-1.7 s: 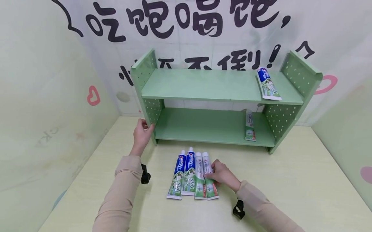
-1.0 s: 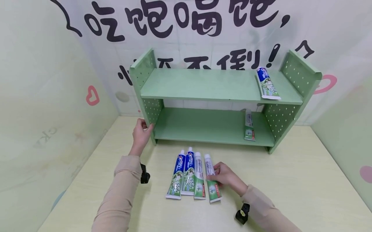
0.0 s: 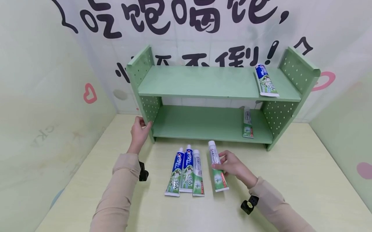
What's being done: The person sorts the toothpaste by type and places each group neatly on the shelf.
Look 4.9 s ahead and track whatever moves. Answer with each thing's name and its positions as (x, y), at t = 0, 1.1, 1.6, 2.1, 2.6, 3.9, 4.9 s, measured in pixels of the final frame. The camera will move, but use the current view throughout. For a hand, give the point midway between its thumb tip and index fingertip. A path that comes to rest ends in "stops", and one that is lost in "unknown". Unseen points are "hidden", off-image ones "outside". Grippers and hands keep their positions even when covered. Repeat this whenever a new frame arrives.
white and green toothpaste tube: (217, 167) (223, 145) (224, 135) (226, 128) (223, 124) stops
right hand: (209, 161) (216, 141) (218, 131) (220, 125) (217, 121) (214, 120) (216, 118)

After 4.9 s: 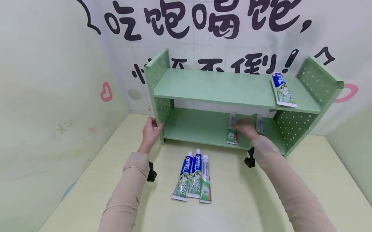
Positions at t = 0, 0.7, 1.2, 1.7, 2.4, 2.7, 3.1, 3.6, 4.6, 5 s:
right hand: (228, 124) (226, 124) (223, 128) (219, 134) (210, 150) (205, 157) (202, 163) (199, 169) (197, 175) (197, 176)

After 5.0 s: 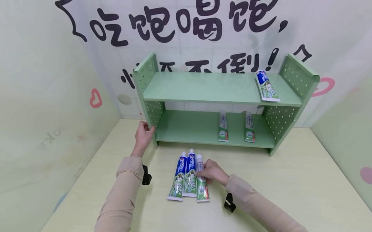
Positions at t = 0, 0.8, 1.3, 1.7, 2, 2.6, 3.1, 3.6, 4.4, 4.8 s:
white and green toothpaste tube: (201, 179) (206, 171) (205, 164) (204, 156) (202, 149) (200, 139) (197, 132) (195, 129) stops
right hand: (192, 176) (198, 166) (197, 158) (196, 152) (195, 146) (193, 136) (189, 129) (187, 126) (188, 123) (189, 122)

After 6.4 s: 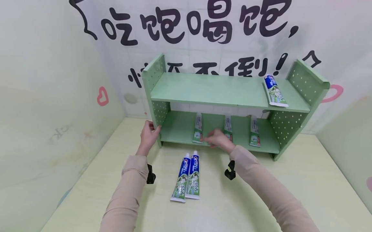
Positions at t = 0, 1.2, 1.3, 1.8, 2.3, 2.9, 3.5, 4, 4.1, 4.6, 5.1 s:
blue and green Crest toothpaste tube: (194, 175) (194, 175) (194, 175) (194, 175) (193, 175) (196, 176) (202, 176) (207, 173) (208, 173) (212, 169) (216, 163)
right hand: (198, 138) (191, 166) (190, 168) (187, 172) (189, 166) (189, 171) (195, 171) (199, 168) (200, 167) (204, 163) (208, 156)

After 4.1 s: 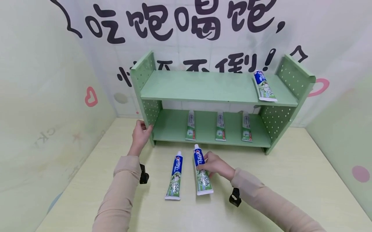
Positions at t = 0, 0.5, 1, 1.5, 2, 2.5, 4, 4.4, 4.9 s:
blue and green Crest toothpaste tube: (201, 170) (205, 166) (208, 160) (211, 154) (214, 144) (219, 135) (232, 88) (231, 84) (227, 81)
right hand: (194, 164) (198, 160) (201, 154) (203, 146) (207, 136) (211, 126) (224, 84) (221, 82) (223, 77)

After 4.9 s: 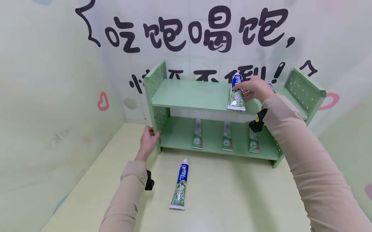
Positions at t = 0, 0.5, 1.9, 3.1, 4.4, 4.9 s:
right hand: (232, 88) (232, 90) (231, 88) (214, 95) (186, 130) (184, 138)

